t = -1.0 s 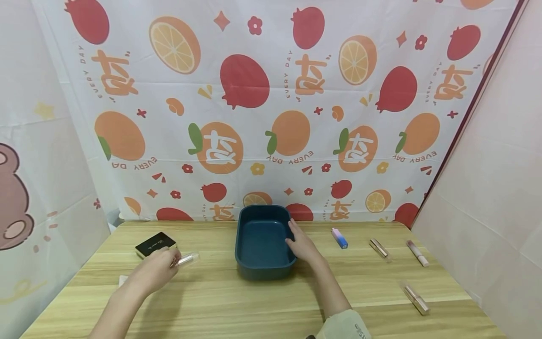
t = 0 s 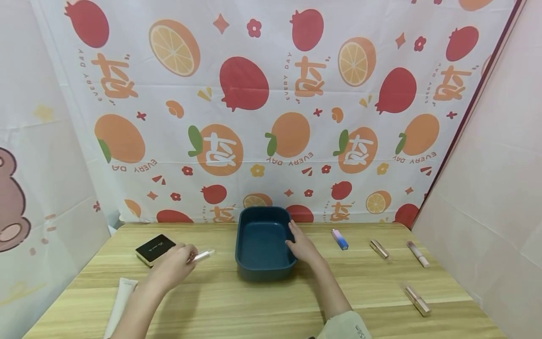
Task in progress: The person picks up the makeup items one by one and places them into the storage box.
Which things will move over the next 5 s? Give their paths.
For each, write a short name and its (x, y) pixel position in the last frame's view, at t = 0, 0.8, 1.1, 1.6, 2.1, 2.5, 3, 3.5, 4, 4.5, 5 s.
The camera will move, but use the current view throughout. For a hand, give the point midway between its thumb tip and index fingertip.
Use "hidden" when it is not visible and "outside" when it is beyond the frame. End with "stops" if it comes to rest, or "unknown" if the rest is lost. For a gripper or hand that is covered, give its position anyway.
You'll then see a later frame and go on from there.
rose-gold lipstick with clear cap: (199, 257) (210, 253) (216, 251) (222, 248) (229, 247) (233, 246) (237, 243) (240, 244) (245, 244) (250, 242) (257, 244)
left hand: (180, 263) (192, 259) (198, 256) (204, 253) (209, 253) (214, 252) (219, 249) (221, 249) (225, 247) (232, 246) (238, 248)

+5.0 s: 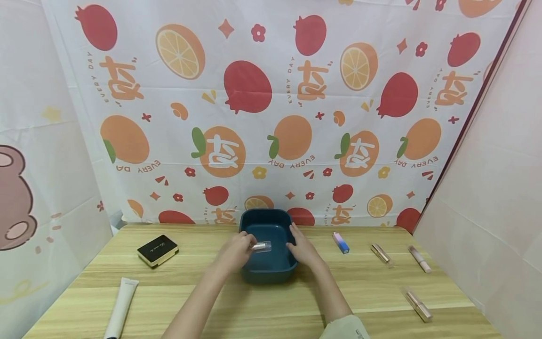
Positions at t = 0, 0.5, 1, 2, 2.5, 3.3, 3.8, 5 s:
rose-gold lipstick with clear cap: (258, 246) (263, 250) (263, 255) (263, 264) stops
left hand: (239, 249) (243, 253) (244, 258) (245, 260) (246, 254) (244, 250) (237, 246) (190, 244)

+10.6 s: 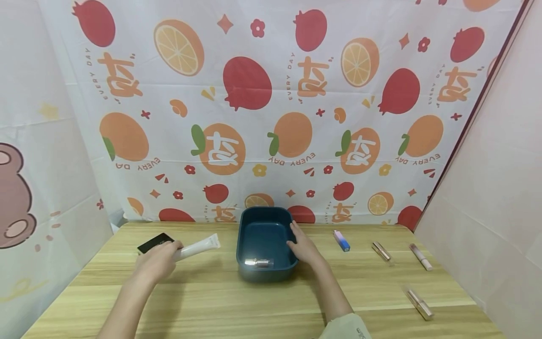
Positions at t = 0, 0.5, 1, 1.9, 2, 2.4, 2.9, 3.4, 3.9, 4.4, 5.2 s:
white cosmetic tube with black cap: (191, 250) (201, 245) (212, 242) (235, 238) (238, 238) (246, 237) (255, 236) (259, 226) (256, 229) stops
left hand: (161, 257) (172, 252) (183, 250) (207, 244) (208, 244) (216, 243) (227, 243) (240, 238) (238, 240) (242, 238) (244, 238)

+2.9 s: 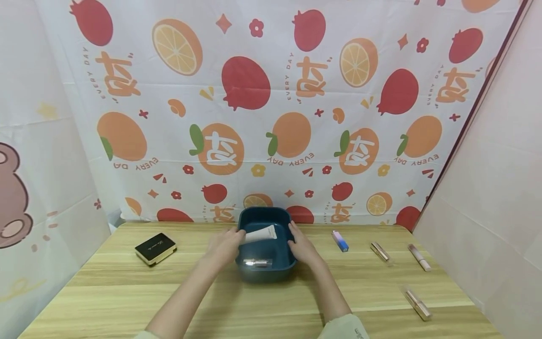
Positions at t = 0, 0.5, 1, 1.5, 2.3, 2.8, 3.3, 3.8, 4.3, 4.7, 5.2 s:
white cosmetic tube with black cap: (253, 236) (258, 226) (254, 230) (252, 226) (252, 226) (253, 241) stops
left hand: (225, 243) (239, 238) (236, 241) (240, 238) (242, 238) (234, 230) (216, 222) (200, 227) (185, 232) (167, 233) (153, 234)

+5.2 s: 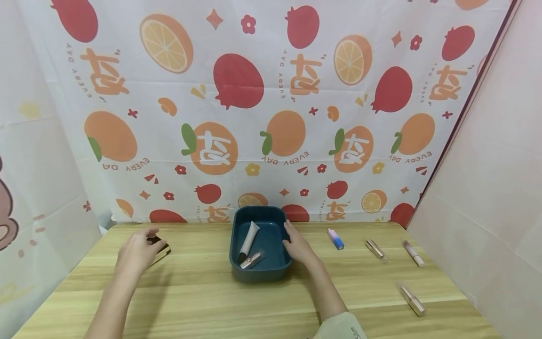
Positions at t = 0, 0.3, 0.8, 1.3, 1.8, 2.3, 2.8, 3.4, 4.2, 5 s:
black and gold compact case: (153, 250) (153, 250) (153, 250) (149, 251) (150, 251) (151, 249) (151, 249) (154, 245) (164, 242) (173, 240)
left hand: (145, 237) (135, 238) (127, 245) (128, 244) (130, 247) (130, 249) (130, 252) (133, 252) (143, 247) (152, 245)

